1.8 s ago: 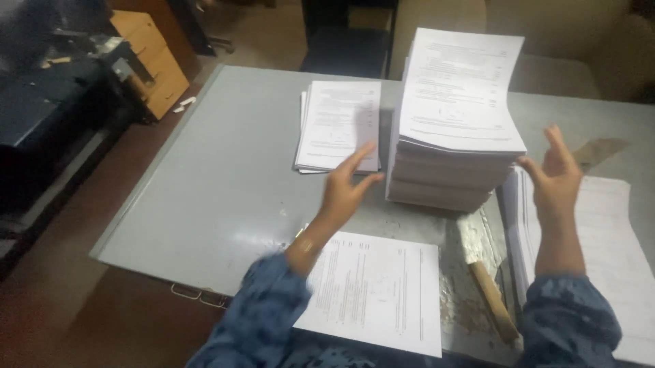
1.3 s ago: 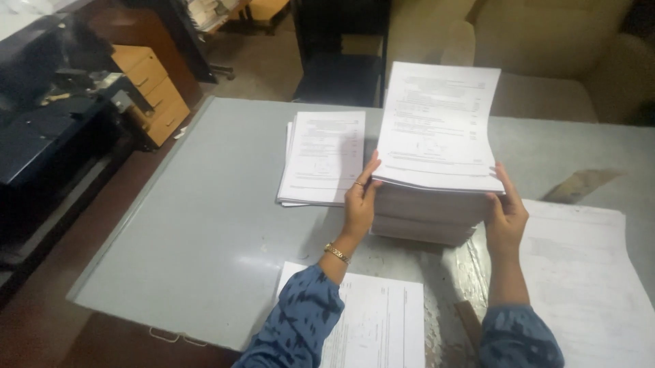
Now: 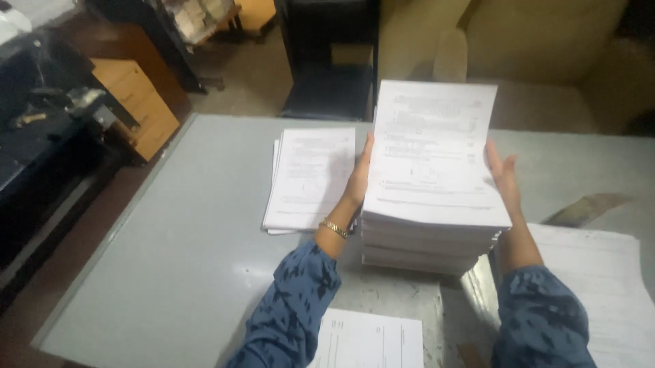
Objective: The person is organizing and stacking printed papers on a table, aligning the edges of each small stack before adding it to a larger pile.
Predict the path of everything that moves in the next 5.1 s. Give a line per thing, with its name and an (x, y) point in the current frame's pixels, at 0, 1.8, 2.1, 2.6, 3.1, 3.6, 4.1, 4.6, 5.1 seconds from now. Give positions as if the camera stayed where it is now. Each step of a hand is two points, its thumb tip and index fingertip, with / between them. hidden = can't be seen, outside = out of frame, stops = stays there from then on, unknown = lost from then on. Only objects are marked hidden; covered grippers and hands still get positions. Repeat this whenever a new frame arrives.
stack of printed papers: (368, 346) outside (369, 355) (365, 324) (361, 298) (353, 345) outside outside (410, 351)
small batch of printed papers: (311, 179) (311, 179) (306, 184) (309, 184) (255, 322) (241, 349) outside hidden hidden
left hand: (368, 142)/(390, 133) outside (277, 218)/(268, 217) (282, 211)/(263, 206) outside/(289, 365) outside outside outside outside/(263, 366)

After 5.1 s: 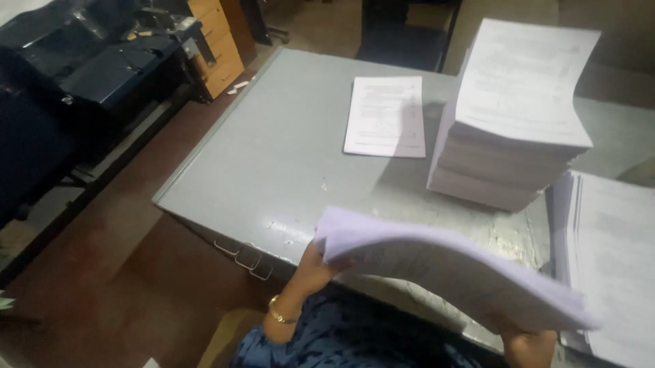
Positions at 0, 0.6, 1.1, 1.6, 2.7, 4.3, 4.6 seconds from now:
stack of printed papers: (450, 274) (446, 265) (440, 262) (448, 277) (441, 267) (425, 262) (425, 256)
left hand: (355, 263)/(344, 229) (366, 244)/(350, 206) (352, 262)/(346, 206) (300, 241)/(344, 193) (356, 243)/(344, 231) (347, 253)/(341, 237) (346, 249)/(340, 233)
right hand: (487, 309)/(513, 282) (499, 283)/(534, 254) (488, 291)/(512, 248) (492, 282)/(507, 252) (503, 281)/(501, 269) unknown

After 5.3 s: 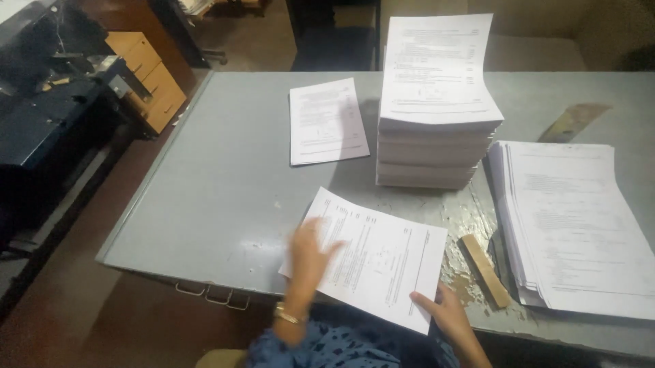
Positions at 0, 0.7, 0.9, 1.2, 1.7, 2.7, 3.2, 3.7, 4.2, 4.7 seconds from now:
left hand: (344, 243)/(321, 219) (442, 265)/(403, 276) (437, 274)/(415, 286) (431, 269)/(414, 274) (422, 263)/(410, 272) (411, 261)/(397, 259) stops
right hand: (411, 294)/(420, 281) (405, 294)/(421, 271) (397, 294)/(412, 270) (392, 308)/(408, 272) (424, 287)/(414, 269) (462, 257)/(428, 248) (447, 263)/(430, 248) (439, 266)/(430, 247) stops

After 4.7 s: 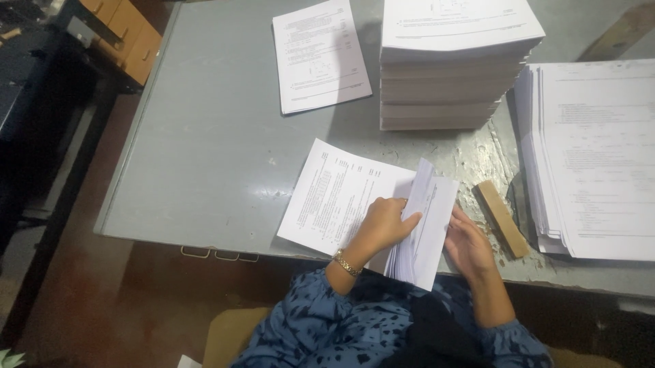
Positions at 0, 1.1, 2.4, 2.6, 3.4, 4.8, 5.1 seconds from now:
left hand: (422, 214)/(409, 209) (420, 217)/(408, 209) (420, 218)/(406, 211) (416, 217)/(404, 216) (413, 214)/(401, 225) (407, 216)/(400, 221) (403, 215)/(399, 222)

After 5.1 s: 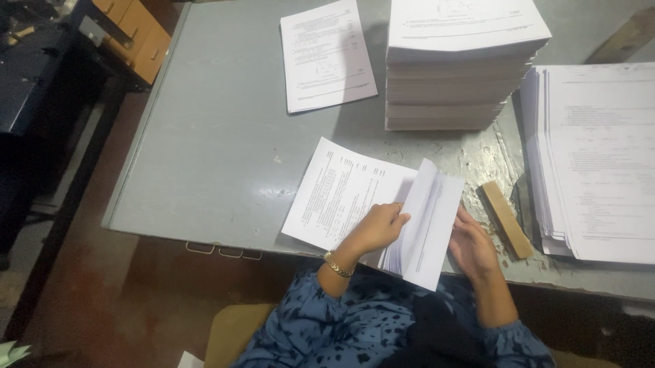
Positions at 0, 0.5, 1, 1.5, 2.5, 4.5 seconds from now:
stack of printed papers: (369, 210) (370, 210) (369, 210) (371, 211) (435, 281) (431, 244)
left hand: (407, 215)/(402, 221) (404, 216)/(400, 220) (403, 211)/(400, 211) (402, 214)/(404, 209) (303, 274)/(336, 283) (342, 230)/(336, 219)
right hand: (455, 225)/(450, 196) (457, 226)/(451, 197) (457, 226)/(450, 196) (458, 226)/(451, 198) (498, 299)/(505, 286) (525, 279)/(531, 258)

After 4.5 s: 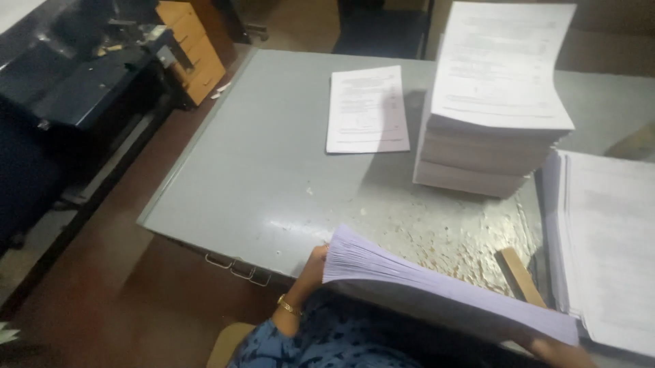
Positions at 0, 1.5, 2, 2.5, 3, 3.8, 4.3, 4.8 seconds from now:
stack of printed papers: (445, 302) (486, 92) (510, 9) (498, 46) (490, 52) (490, 51) (502, 51) (497, 48)
left hand: (360, 271)/(356, 259) (382, 181)/(378, 155) (436, 133)/(435, 104) (431, 129)/(432, 115) (435, 131)/(435, 117) (437, 134)/(438, 118) (432, 132)/(436, 117) (431, 129)/(436, 118)
right hand: (541, 357)/(547, 335) (484, 198)/(508, 174) (512, 75)/(500, 74) (501, 92)/(505, 97) (506, 93)/(516, 106) (519, 92)/(514, 96) (523, 112)/(532, 120) (509, 110)/(511, 114)

